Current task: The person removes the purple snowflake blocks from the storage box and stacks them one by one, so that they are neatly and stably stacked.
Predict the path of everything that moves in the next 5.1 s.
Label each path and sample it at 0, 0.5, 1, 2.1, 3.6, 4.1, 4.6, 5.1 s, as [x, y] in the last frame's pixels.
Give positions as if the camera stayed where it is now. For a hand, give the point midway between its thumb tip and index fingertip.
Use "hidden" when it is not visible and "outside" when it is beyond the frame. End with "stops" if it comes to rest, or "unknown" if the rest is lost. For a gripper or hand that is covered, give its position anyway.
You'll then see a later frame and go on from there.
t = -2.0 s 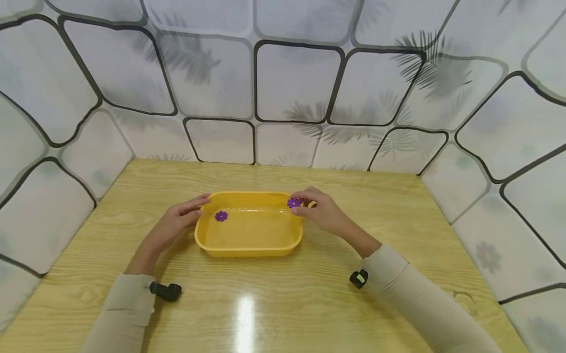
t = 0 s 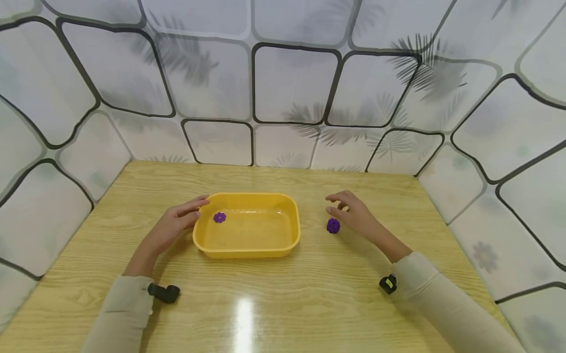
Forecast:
purple snowflake block: [219, 218] [219, 218] [219, 218] [220, 225] [223, 214] [276, 195] [331, 209] [334, 219]
right hand: [324, 204] [251, 206] [219, 213] [220, 225] [220, 216] [273, 196] [328, 209] [332, 219]

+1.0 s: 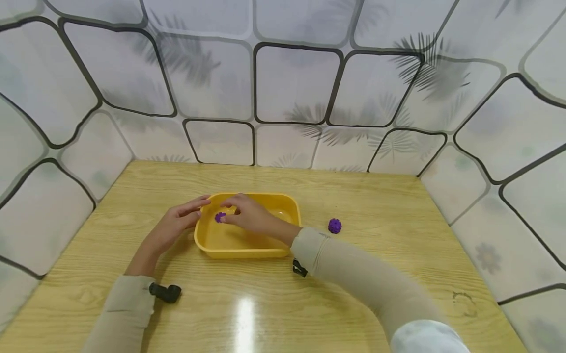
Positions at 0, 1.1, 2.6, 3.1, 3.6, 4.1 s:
purple snowflake block: [220, 218] [222, 224] [224, 213] [277, 195] [333, 210] [336, 220]
right hand: [220, 213] [221, 224] [222, 216] [274, 196] [330, 209] [334, 219]

